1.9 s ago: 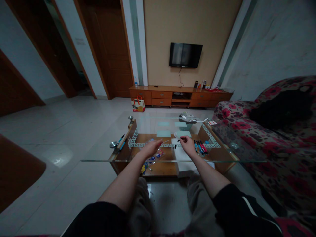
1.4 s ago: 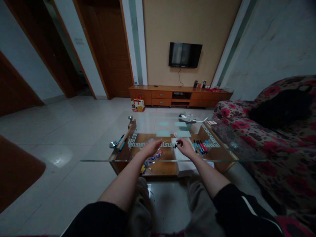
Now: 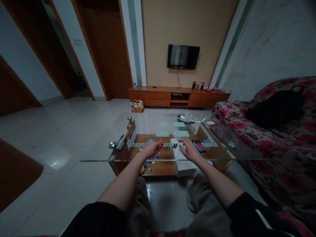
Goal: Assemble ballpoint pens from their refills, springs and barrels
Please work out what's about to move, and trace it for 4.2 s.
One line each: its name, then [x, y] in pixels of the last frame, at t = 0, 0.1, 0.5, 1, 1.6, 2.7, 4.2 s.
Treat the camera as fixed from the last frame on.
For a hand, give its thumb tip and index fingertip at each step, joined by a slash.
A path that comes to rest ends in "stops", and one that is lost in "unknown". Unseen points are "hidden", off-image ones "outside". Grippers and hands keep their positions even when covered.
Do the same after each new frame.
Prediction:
right hand: [181, 147]/[179, 142] [179, 147]/[176, 143] [173, 149]/[171, 146] [175, 148]/[173, 147] [183, 146]/[183, 145] [181, 145]/[180, 144] [179, 147]/[178, 147]

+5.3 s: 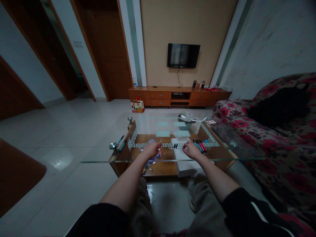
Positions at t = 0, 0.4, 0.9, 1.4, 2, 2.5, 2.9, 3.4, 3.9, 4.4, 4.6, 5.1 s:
left hand: [157, 149]/[161, 147] [156, 149]/[161, 146] [165, 145]/[167, 145] [170, 146]/[171, 147] [164, 142]/[164, 138] [165, 146]/[165, 142] [166, 146]/[165, 142] [164, 146]/[163, 144] [154, 145]/[153, 140] [154, 147]/[151, 141] unknown
right hand: [184, 149]/[184, 150] [185, 144]/[184, 144] [174, 147]/[172, 148] [174, 149]/[172, 147] [187, 143]/[187, 139] [185, 146]/[184, 144] [186, 147]/[184, 145] [186, 146]/[184, 145] [187, 143]/[186, 142] stops

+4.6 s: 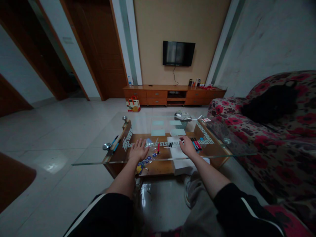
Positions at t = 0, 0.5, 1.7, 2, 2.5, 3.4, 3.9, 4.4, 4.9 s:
red pen barrel: [159, 148] [159, 148] [159, 148] [158, 150] [157, 149] [164, 150] stops
right hand: [181, 141]/[180, 139] [181, 141]/[180, 140] [182, 142]/[180, 142] [181, 145]/[179, 144] [180, 146]/[179, 146] [172, 141]/[171, 141] [171, 143]/[170, 143] [170, 144]/[169, 144] [169, 145]/[168, 144]

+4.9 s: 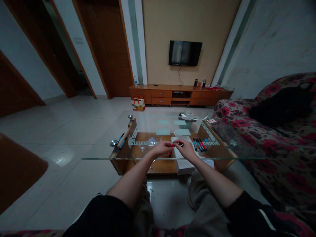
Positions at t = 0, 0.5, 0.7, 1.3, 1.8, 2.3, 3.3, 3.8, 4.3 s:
red pen barrel: [171, 151] [171, 146] [169, 142] [167, 142] [166, 143] [165, 143] [170, 144] [169, 149] [171, 148]
left hand: [176, 149]/[175, 149] [174, 143]/[172, 142] [172, 137]/[170, 136] [169, 137]/[167, 134] [169, 137]/[167, 135] [168, 136]/[167, 136] [173, 139]/[170, 139] [175, 146]/[173, 144] [176, 147]/[175, 148]
right hand: [175, 144]/[174, 143] [184, 139]/[182, 138] [186, 144]/[185, 144] [183, 148]/[182, 148] [182, 148]/[182, 149] [181, 143]/[180, 143] [180, 139]/[181, 138] [185, 136]/[185, 136] [180, 139]/[179, 139]

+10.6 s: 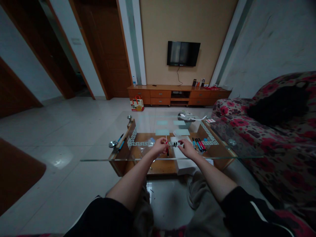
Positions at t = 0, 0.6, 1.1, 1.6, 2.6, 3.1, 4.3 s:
thin white pen refill: [166, 139] [168, 139] [168, 139] [168, 139] [174, 144] stops
left hand: [171, 144]/[168, 142] [170, 146]/[169, 143] [170, 146]/[169, 144] [171, 146]/[170, 144] [173, 152]/[174, 149] [173, 153]/[175, 150] [173, 150]/[174, 140]
right hand: [179, 146]/[178, 143] [177, 144]/[176, 141] [181, 147]/[180, 146] [183, 141]/[182, 141] [176, 139]/[176, 137] [175, 139]/[175, 137] [174, 143]/[174, 137]

